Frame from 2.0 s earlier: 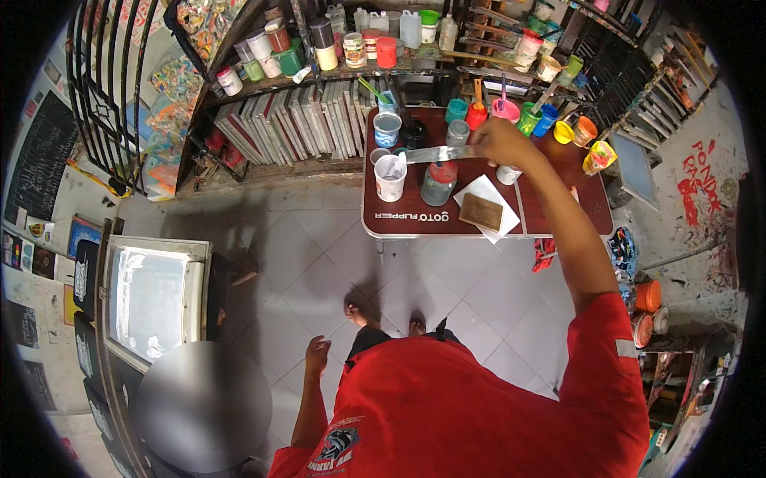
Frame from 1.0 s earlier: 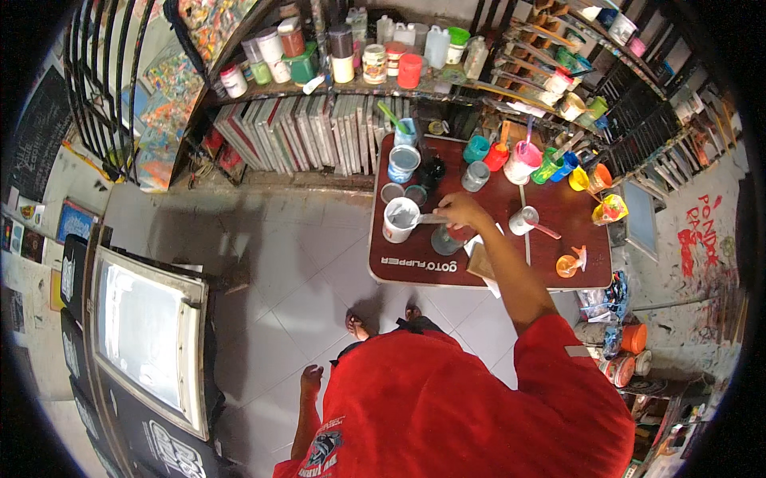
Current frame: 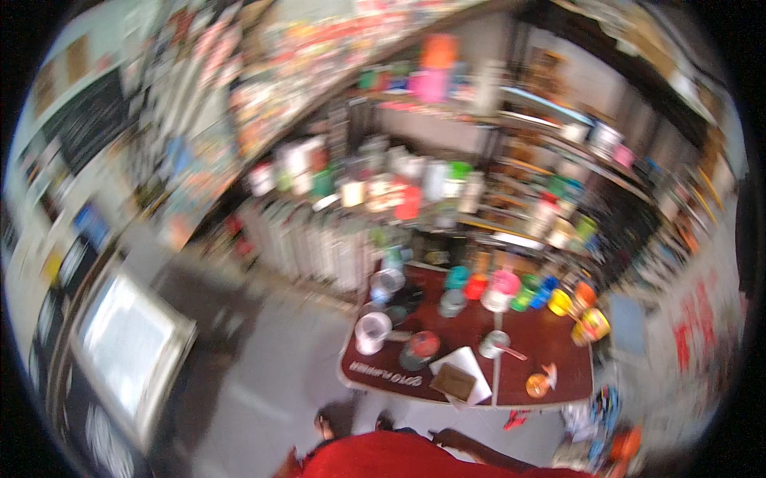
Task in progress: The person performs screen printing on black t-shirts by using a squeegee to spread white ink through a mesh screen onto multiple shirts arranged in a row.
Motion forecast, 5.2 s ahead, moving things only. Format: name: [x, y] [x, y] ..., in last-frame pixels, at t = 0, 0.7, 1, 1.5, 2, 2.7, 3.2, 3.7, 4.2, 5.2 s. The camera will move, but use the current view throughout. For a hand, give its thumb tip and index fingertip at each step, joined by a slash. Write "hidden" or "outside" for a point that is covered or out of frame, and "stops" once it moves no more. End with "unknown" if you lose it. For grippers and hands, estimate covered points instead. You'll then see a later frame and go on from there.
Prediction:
screen printing frame with mesh: [129, 349] [129, 349] [129, 349] [126, 346] [135, 362] [139, 354] [146, 356] [150, 359] stops
wide metal-handled squeegee: [165, 382] [165, 382] [165, 382] [166, 390] [174, 406] [167, 396] [174, 398] [169, 399] [144, 380] [118, 361]
left hand: [291, 433]/[303, 441] outside [142, 442]/[145, 445] [137, 431]/[150, 441] [148, 456]/[163, 462] [140, 440]/[155, 448] [146, 442]/[157, 446] [148, 455]/[153, 451] [147, 452]/[153, 449] [118, 405]/[112, 395]
right hand: [438, 432]/[432, 437] [280, 373]/[283, 377] [205, 311]/[215, 310] [182, 311]/[190, 313] [192, 317]/[201, 319] [190, 305]/[201, 309] [195, 310]/[204, 306] [208, 370]/[189, 363] [168, 340]/[163, 333] [155, 328]/[148, 324]

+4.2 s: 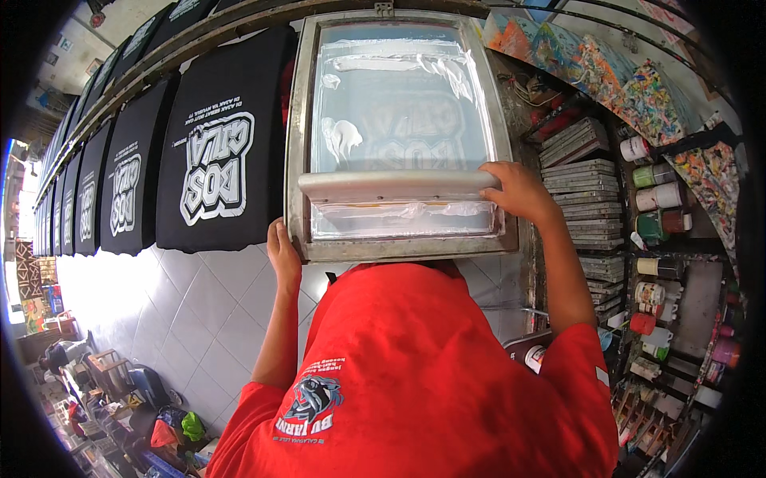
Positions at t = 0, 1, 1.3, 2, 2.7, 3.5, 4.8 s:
wide metal-handled squeegee: [399, 188] [406, 151] [396, 33] [398, 78] [405, 182] [408, 200] [399, 107]
left hand: [278, 224]/[287, 220] [316, 171]/[321, 153] [325, 50]/[330, 37] [337, 95]/[333, 87] [329, 204]/[326, 196] [330, 215]/[333, 200] [331, 138]/[335, 121]
right hand: [485, 194]/[484, 174] [490, 168]/[487, 152] [461, 52]/[461, 40] [466, 93]/[464, 82] [486, 196]/[485, 183] [487, 202]/[481, 188] [474, 130]/[461, 109]

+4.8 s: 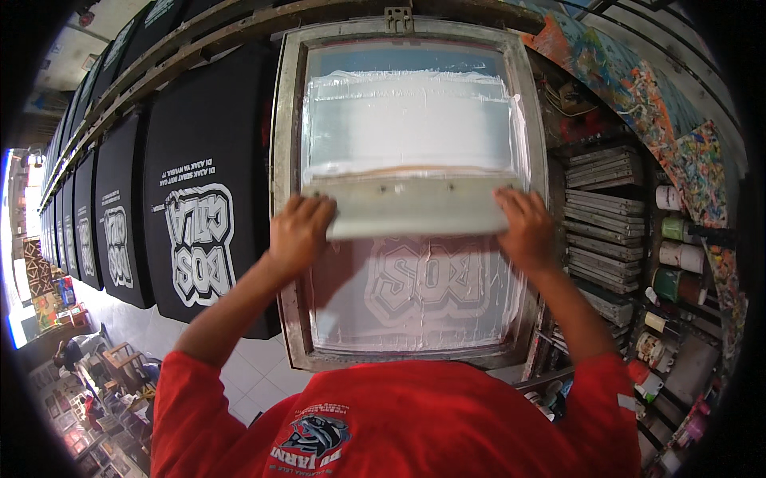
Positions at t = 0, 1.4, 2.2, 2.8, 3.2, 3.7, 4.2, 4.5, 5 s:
wide metal-handled squeegee: [415, 206] [415, 361] [419, 241] [414, 91] [419, 152] [416, 354] [412, 359] [414, 341] [415, 341]
left hand: [328, 224]/[331, 204] [332, 364]/[336, 355] [334, 251]/[333, 240] [324, 109]/[320, 90] [300, 172]/[299, 149] [338, 362]/[343, 352] [353, 375]/[340, 354] [294, 318]/[290, 308] [289, 310]/[294, 303]
right hand: [508, 220]/[497, 193] [499, 358]/[493, 347] [510, 246]/[503, 228] [498, 113]/[501, 94] [530, 164]/[535, 147] [496, 353]/[493, 343] [476, 367]/[498, 345] [536, 313]/[535, 300] [545, 309]/[532, 301]

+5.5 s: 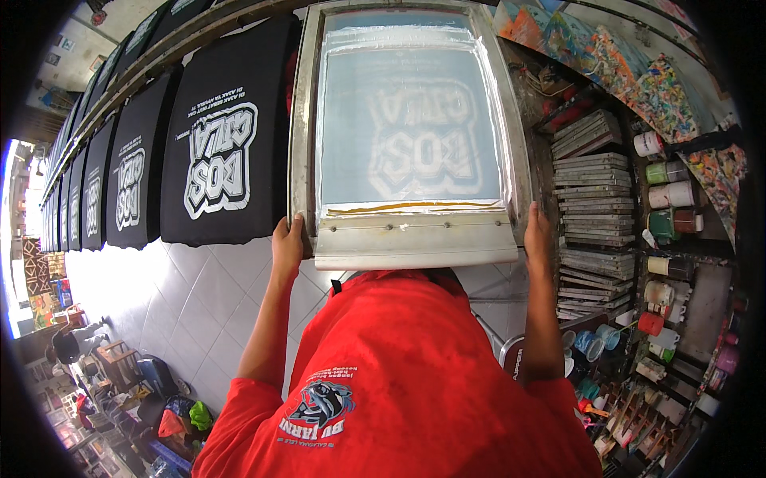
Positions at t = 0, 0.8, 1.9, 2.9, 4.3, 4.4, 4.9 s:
screen printing frame with mesh: [409, 123] [408, 120] [199, 243] [264, 165] [402, 119] stops
wide metal-handled squeegee: [416, 241] [415, 242] [268, 361] [319, 305] [413, 244] stops
left hand: [298, 215]/[301, 219] [299, 214]/[304, 217] [191, 402]/[202, 392] [201, 327]/[193, 320] [280, 214]/[290, 228] [282, 213]/[292, 227] [289, 211]/[296, 228]
right hand: [535, 201]/[525, 213] [534, 204]/[525, 208] [306, 263]/[317, 257] [434, 217]/[429, 222] [534, 213]/[525, 225] [536, 211]/[527, 223] [541, 211]/[531, 222]

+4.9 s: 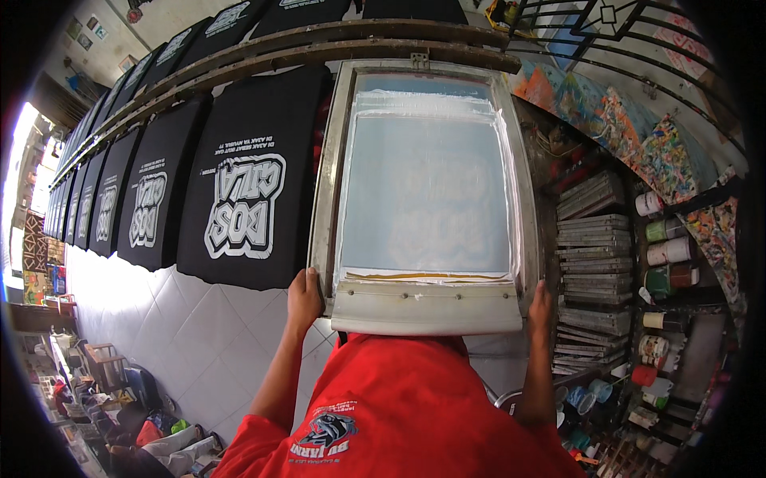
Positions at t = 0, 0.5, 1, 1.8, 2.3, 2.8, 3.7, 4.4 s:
wide metal-handled squeegee: [426, 307] [425, 309] [424, 308] [422, 298] [425, 293] [438, 219] [430, 103] [429, 265]
left hand: [309, 267]/[313, 283] [311, 268]/[314, 283] [306, 271]/[313, 271] [309, 270]/[315, 267] [337, 294]/[320, 265] [348, 219]/[351, 206] [369, 107]/[367, 97] [348, 274]/[353, 260]
right hand: [542, 281]/[531, 289] [537, 280]/[530, 282] [536, 283]/[537, 283] [501, 319]/[500, 296] [507, 309]/[505, 285] [518, 231]/[521, 218] [488, 117]/[492, 106] [517, 274]/[506, 259]

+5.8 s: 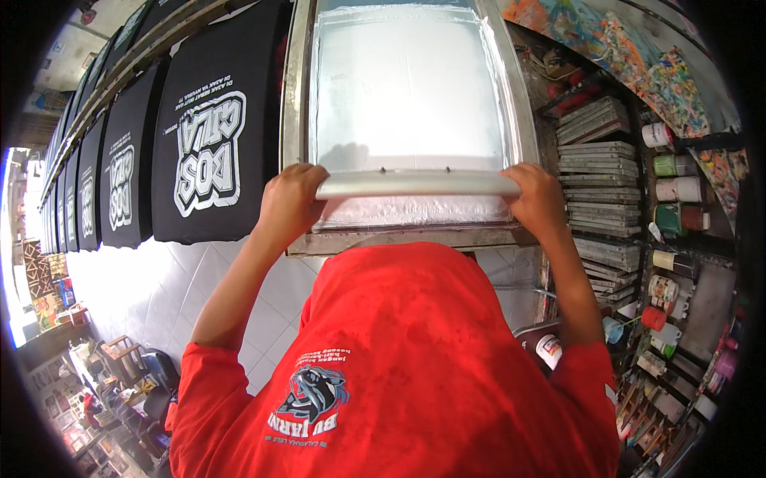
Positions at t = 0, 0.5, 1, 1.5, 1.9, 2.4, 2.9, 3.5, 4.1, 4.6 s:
wide metal-handled squeegee: [418, 184] [415, 232] [414, 234] [411, 147] [405, 59] [405, 11] [417, 241] stops
left hand: [317, 197]/[323, 180] [322, 240]/[327, 224] [323, 245]/[326, 230] [319, 162]/[323, 147] [325, 79]/[326, 62] [320, 22]/[319, 14] [319, 252]/[323, 234] [325, 246]/[326, 233] [327, 241]/[328, 230] [322, 247]/[324, 235]
right hand: [508, 195]/[504, 175] [506, 240]/[498, 219] [508, 242]/[501, 223] [506, 160]/[498, 141] [491, 74]/[482, 53] [487, 27]/[490, 14] [513, 252]/[506, 228] [509, 248]/[503, 227] stops

